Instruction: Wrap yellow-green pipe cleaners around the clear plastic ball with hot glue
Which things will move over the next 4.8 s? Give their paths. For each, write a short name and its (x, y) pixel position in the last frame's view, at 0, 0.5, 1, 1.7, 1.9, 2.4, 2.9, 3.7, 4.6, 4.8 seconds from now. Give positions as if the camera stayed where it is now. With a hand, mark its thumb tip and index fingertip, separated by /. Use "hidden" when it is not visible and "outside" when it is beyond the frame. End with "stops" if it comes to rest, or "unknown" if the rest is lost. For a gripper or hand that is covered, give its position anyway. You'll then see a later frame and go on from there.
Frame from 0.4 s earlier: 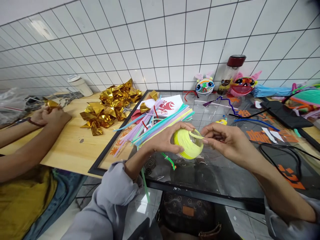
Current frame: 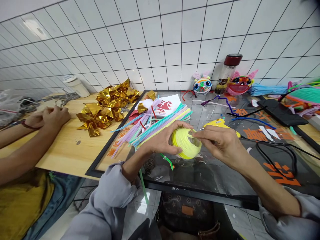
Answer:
left hand: (184, 155)/(190, 131) (184, 154)/(189, 134) (185, 154)/(190, 134) (184, 154)/(189, 134) (184, 154)/(189, 134) (184, 153)/(189, 135) (184, 153)/(189, 135) (186, 153)/(191, 136) (186, 151)/(192, 141) (186, 151)/(192, 141)
right hand: (200, 137)/(191, 138) (201, 137)/(192, 139) (198, 140)/(192, 143) (196, 143)/(193, 147) stops

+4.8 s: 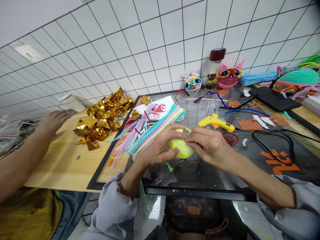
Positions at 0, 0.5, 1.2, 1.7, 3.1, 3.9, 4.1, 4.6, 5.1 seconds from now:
left hand: (181, 152)/(185, 141) (181, 152)/(185, 141) (179, 152)/(184, 142) (179, 150)/(182, 141) (180, 152)/(184, 142) (183, 163)/(185, 143) stops
right hand: (189, 141)/(187, 147) (187, 142)/(187, 146) (198, 136)/(177, 130) (198, 131)/(178, 128) (197, 134)/(177, 132) (196, 135)/(177, 132) (197, 134)/(177, 133) (196, 134)/(178, 133) (189, 131)/(182, 127)

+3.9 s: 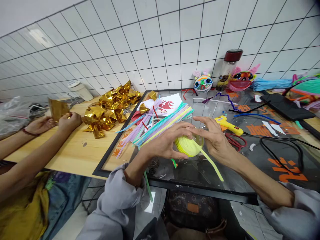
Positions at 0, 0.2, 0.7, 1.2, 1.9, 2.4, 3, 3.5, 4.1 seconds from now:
right hand: (204, 135)/(186, 130) (205, 134)/(186, 131) (204, 134)/(187, 131) (198, 130)/(190, 126) (199, 133)/(191, 131) (197, 136)/(188, 132) (194, 143)/(183, 133) (201, 136)/(187, 132) (203, 136)/(188, 131)

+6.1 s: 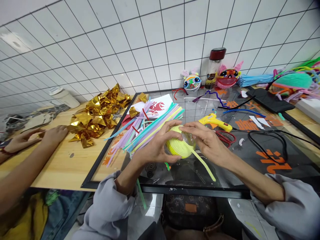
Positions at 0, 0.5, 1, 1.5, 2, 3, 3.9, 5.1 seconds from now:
left hand: (181, 157)/(183, 141) (181, 158)/(183, 141) (182, 157)/(183, 141) (180, 156)/(181, 138) (181, 156)/(182, 139) (181, 153)/(181, 135) (184, 154)/(179, 125) (181, 142)/(177, 127)
right hand: (195, 138)/(177, 132) (194, 140)/(175, 132) (198, 140)/(180, 133) (202, 140)/(183, 133) (198, 138)/(182, 130) (190, 138)/(180, 121) (181, 148)/(182, 122) (181, 140)/(182, 132)

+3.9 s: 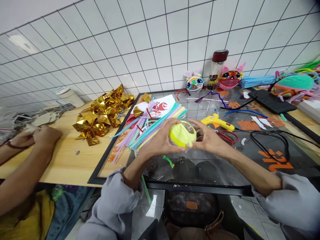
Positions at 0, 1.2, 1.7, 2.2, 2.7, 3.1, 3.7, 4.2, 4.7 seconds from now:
yellow hot glue gun: (215, 121) (215, 121) (215, 121) (215, 121) (215, 121) (215, 121) (215, 121) (212, 120) (208, 108)
left hand: (187, 152)/(182, 124) (184, 140)/(181, 126) (181, 133)/(181, 126) (184, 140)/(180, 127) (190, 142)/(186, 128) (188, 143)/(185, 127) (184, 138)/(178, 125) (180, 135)/(174, 124) (182, 136)/(177, 124)
right hand: (185, 146)/(185, 122) (185, 139)/(186, 131) (183, 142)/(186, 130) (191, 134)/(191, 123) (181, 139)/(177, 124) (189, 119)/(190, 124) (199, 110)/(196, 110) (210, 125)/(218, 124) (209, 117)/(214, 113)

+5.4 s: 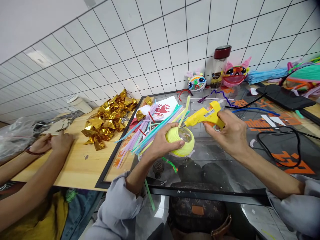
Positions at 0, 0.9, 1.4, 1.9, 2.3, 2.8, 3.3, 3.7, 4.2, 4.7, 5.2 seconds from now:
right hand: (207, 122)/(216, 126) (207, 122)/(222, 127) (209, 124)/(223, 129) (209, 123)/(223, 130) (210, 123)/(223, 129) (210, 124)/(223, 130) (211, 122)/(225, 129) (210, 123)/(224, 128) (210, 124)/(223, 130) (210, 123)/(225, 129) (211, 122)/(226, 128)

